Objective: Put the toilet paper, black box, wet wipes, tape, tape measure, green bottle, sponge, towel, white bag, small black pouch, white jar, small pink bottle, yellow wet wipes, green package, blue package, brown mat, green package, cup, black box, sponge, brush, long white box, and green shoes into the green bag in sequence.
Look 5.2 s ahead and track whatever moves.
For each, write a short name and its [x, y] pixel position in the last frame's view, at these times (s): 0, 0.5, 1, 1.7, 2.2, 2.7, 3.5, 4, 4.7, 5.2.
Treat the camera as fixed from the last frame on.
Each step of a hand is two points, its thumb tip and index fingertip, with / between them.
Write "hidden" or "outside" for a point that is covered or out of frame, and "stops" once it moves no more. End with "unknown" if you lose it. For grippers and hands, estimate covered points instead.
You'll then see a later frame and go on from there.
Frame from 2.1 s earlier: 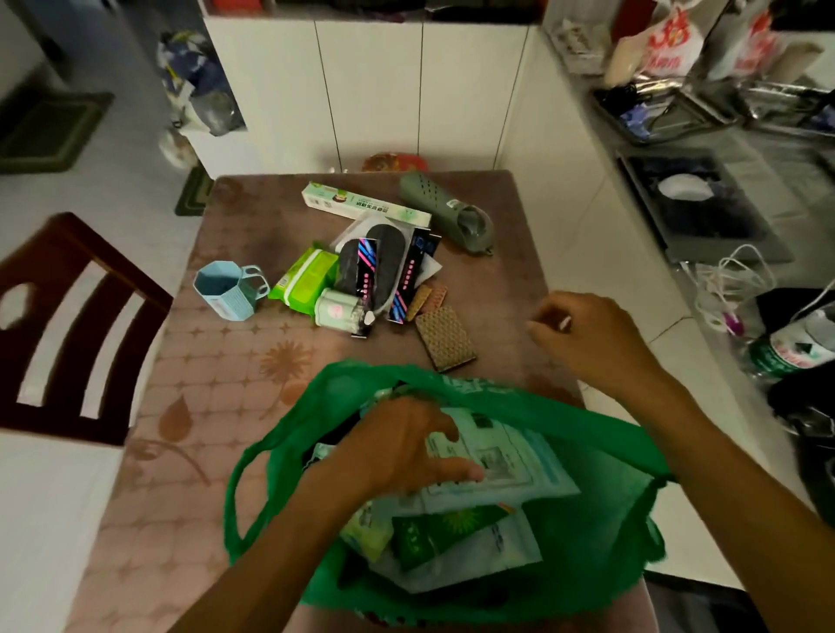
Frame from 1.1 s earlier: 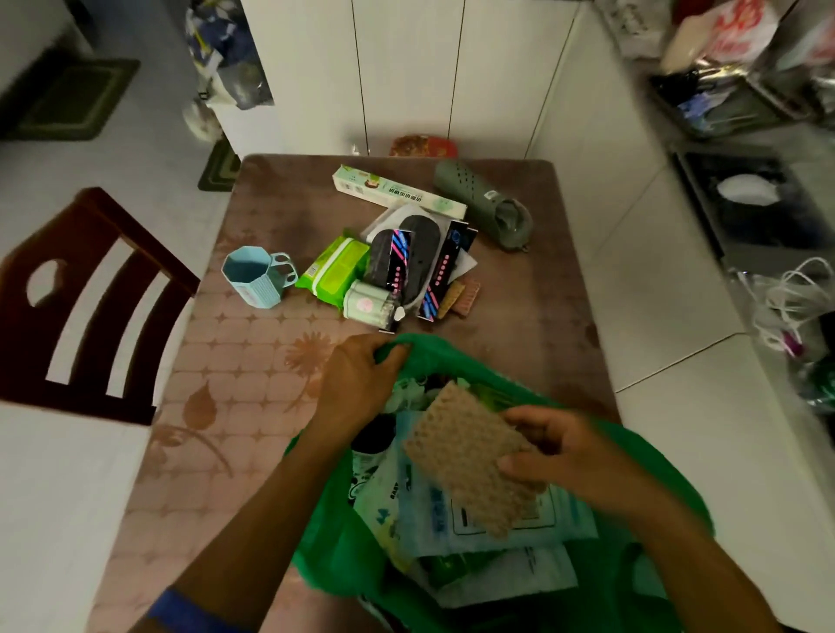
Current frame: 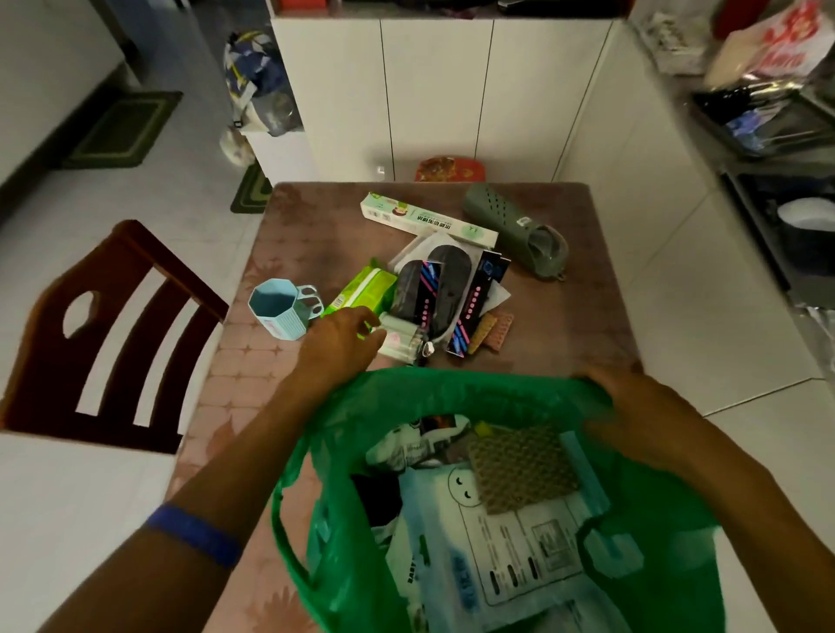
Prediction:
green shopping bag: [502, 516] [508, 516] [508, 511] [497, 516] [515, 528] [508, 537] [479, 483] [492, 500] [492, 518] [493, 495]
small clear cotton swab jar: [398, 339] [401, 338] [451, 449] [440, 423] stops
light blue cup: [282, 308] [282, 308] [282, 308] [283, 305] [372, 398] [373, 496] [423, 504] stops
green wet wipes pack: [364, 291] [364, 291] [364, 291] [364, 291] [364, 291] [364, 291] [370, 296] [342, 288] [543, 498] [527, 457]
black insole pack: [416, 298] [416, 298] [416, 298] [416, 298] [416, 298] [416, 298] [416, 298] [416, 298] [416, 298] [430, 314]
left hand: [385, 325]/[375, 322] [412, 363]/[389, 323] [459, 484]/[446, 412] [287, 332]/[275, 304] [332, 396]/[337, 405] [381, 443]/[367, 462] [375, 327]/[351, 288] [345, 312]/[332, 304] [497, 512]/[477, 441] [424, 313]/[412, 294]
right hand: [576, 424]/[565, 381] [609, 443]/[604, 364] [583, 415]/[563, 391] [609, 437]/[590, 387] [613, 422]/[604, 402] [622, 425]/[612, 407] [543, 399]/[556, 360] [596, 447]/[578, 417] [653, 425]/[647, 417] [467, 315]/[467, 304]

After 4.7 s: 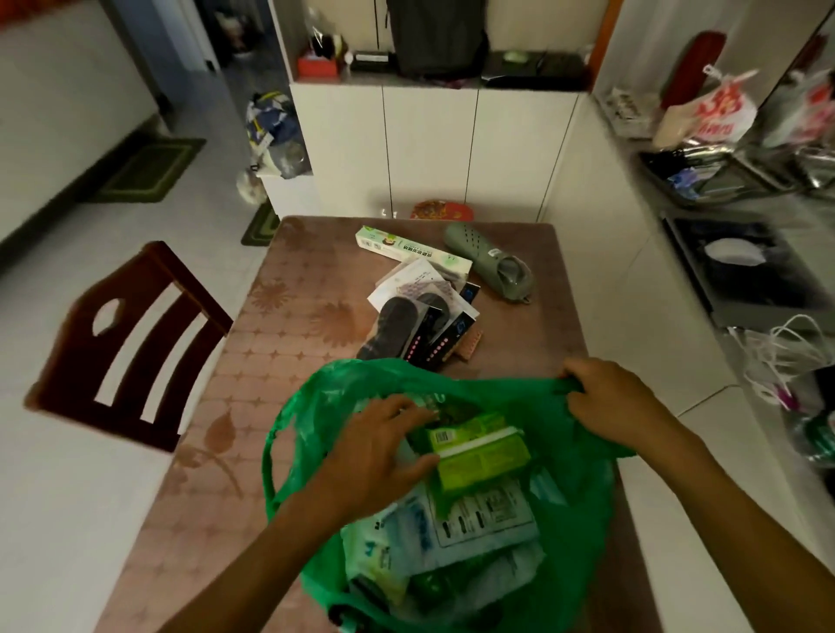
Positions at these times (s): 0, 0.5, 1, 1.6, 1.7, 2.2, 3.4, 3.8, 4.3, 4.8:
green shopping bag: [450, 496] [453, 478] [453, 478] [453, 478] [453, 478] [453, 478] [432, 494] [439, 504] [436, 504] [406, 505]
light blue cup: [389, 480] [389, 480] [389, 480] [389, 480] [389, 480] [388, 467] [370, 445] stops
green wet wipes pack: [478, 454] [466, 425] stops
black insole pack: [398, 329] [406, 323] [415, 349] [370, 285] [409, 282] [473, 520] [460, 514] hidden hidden hidden
black insole pack: [441, 326] [441, 326] [441, 326] [441, 326] [441, 326] [441, 326] [432, 310] [471, 478] [465, 496] [465, 496]
left hand: [434, 453]/[426, 407] [397, 316]/[389, 302] [410, 359]/[393, 332] [371, 317]/[365, 319] [387, 326]/[383, 316] [393, 441]/[388, 423] [405, 336]/[403, 332] [454, 461]/[436, 417] [295, 492]/[298, 466] [231, 302]/[253, 316]
right hand: [563, 397]/[556, 389] [430, 317]/[431, 309] [434, 322]/[435, 317] [414, 308]/[425, 292] [401, 304]/[418, 283] [478, 501]/[459, 479] [535, 436]/[554, 412] [587, 473]/[598, 468] [571, 393]/[586, 379] [602, 326]/[589, 319]

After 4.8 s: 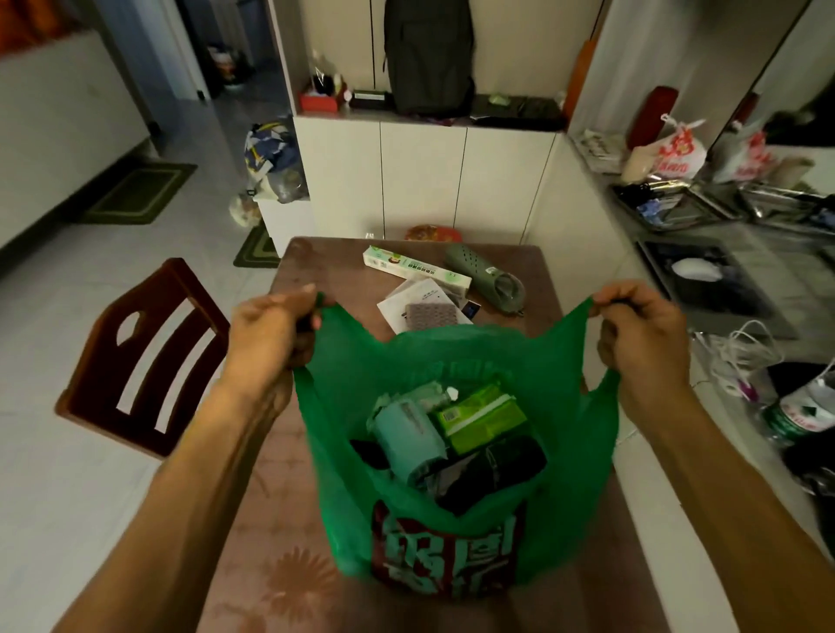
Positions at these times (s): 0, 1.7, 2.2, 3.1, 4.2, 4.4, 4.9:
green shopping bag: [454, 463] [421, 432] [427, 456] [420, 424] [439, 460] [441, 459] [412, 434]
grey woven sponge: [431, 316] [425, 292] [404, 396] [403, 389] stops
white packet with reddish pad: [417, 305] [417, 305] [417, 305] [423, 312] [443, 427] [459, 429] [463, 404]
black insole pack: [467, 309] [467, 309] [467, 309] [467, 309] [467, 309] [467, 309] [433, 313]
left hand: [319, 294]/[334, 306] [373, 322]/[371, 334] [353, 384]/[382, 362] [372, 363]/[396, 361] [354, 386]/[395, 347] [351, 390]/[395, 357] [366, 380]/[398, 340]
right hand: [606, 312]/[599, 303] [427, 302]/[431, 289] [420, 411]/[409, 392] [455, 321]/[459, 324] [454, 444]/[427, 419] [459, 445]/[440, 434] [434, 328]/[440, 332]

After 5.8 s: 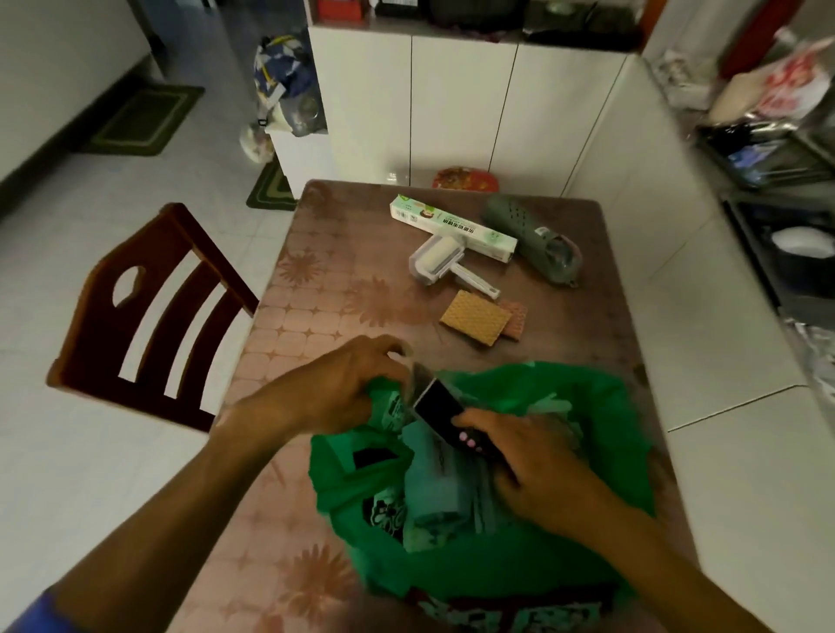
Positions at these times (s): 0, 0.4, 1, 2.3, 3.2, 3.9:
green shopping bag: [483, 502] [486, 491] [473, 466] [467, 464] [482, 476] [474, 498]
black insole pack: [457, 420] [486, 493] [532, 459] stops
yellow woven sponge: [475, 317] [475, 317] [472, 314] [390, 401] stops
pink woven sponge: [514, 320] [514, 320] hidden [490, 313] [463, 358] [451, 387]
left hand: [366, 396]/[415, 392] [395, 399]/[422, 338] [428, 379]/[451, 344] [418, 376]/[449, 337] [409, 370]/[455, 334] [348, 365]/[355, 365]
right hand: [491, 462]/[448, 412] [506, 523]/[482, 444] [486, 326]/[497, 309] [500, 291]/[489, 293] [495, 390]/[486, 376] [653, 439]/[639, 416]

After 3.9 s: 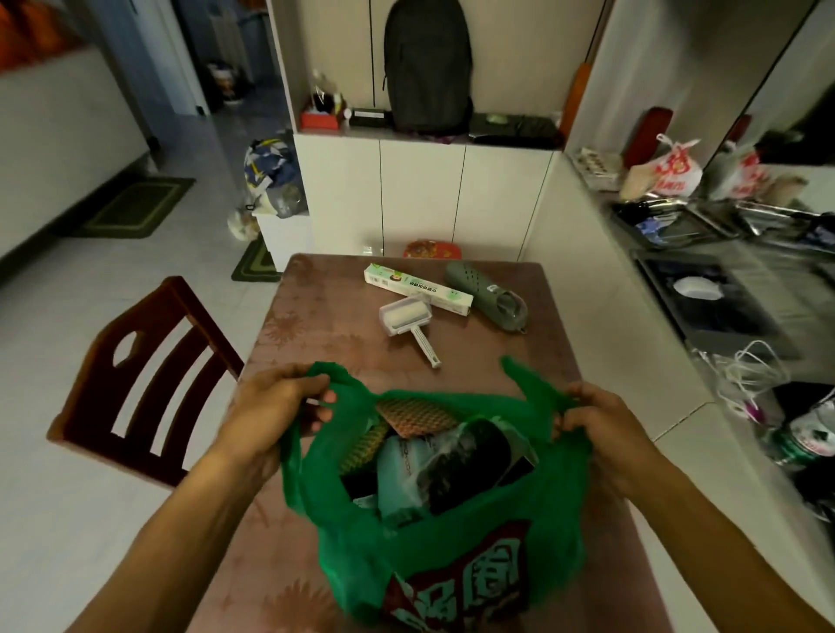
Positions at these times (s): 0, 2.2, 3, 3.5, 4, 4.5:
green shopping bag: [437, 502] [455, 450] [472, 475] [446, 458] [421, 436] [429, 458]
white lint roller: [408, 320] [413, 276] [468, 464] [461, 476] stops
left hand: [329, 380]/[335, 379] [350, 349]/[343, 349] [350, 395]/[352, 388] [396, 378]/[409, 366] [383, 385]/[396, 374] [360, 412]/[374, 401]
right hand: [565, 430]/[553, 412] [427, 316]/[429, 326] [545, 495]/[548, 501] [443, 302]/[441, 295] [448, 319]/[458, 294] [417, 331]/[427, 325]

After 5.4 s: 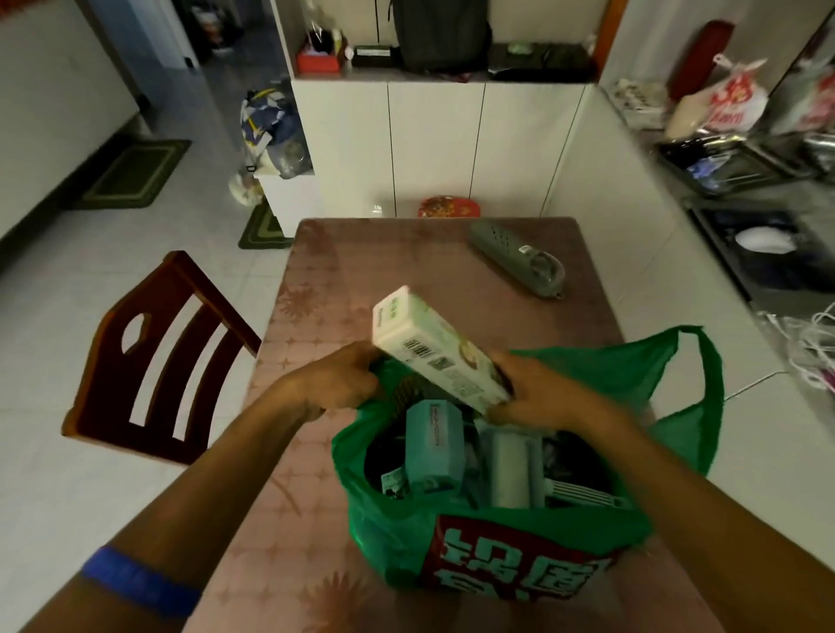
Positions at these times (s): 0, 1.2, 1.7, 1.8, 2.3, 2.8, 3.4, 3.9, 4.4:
green shopping bag: [502, 476] hidden hidden hidden [492, 455] [479, 490] [492, 476] [490, 337] [472, 350]
long white and green box: [444, 352] [473, 413] stops
grey-green perforated shoe-like item: [517, 257] [520, 245] [499, 259] [489, 280] [489, 214] [439, 459] [495, 336] stops
right hand: [482, 425]/[462, 359] [515, 283]/[539, 255] [503, 292]/[521, 257] [497, 306]/[512, 271] [491, 316]/[505, 263] [501, 502]/[484, 424] [659, 297]/[659, 299] [688, 172]/[662, 175] [636, 213]/[610, 208]

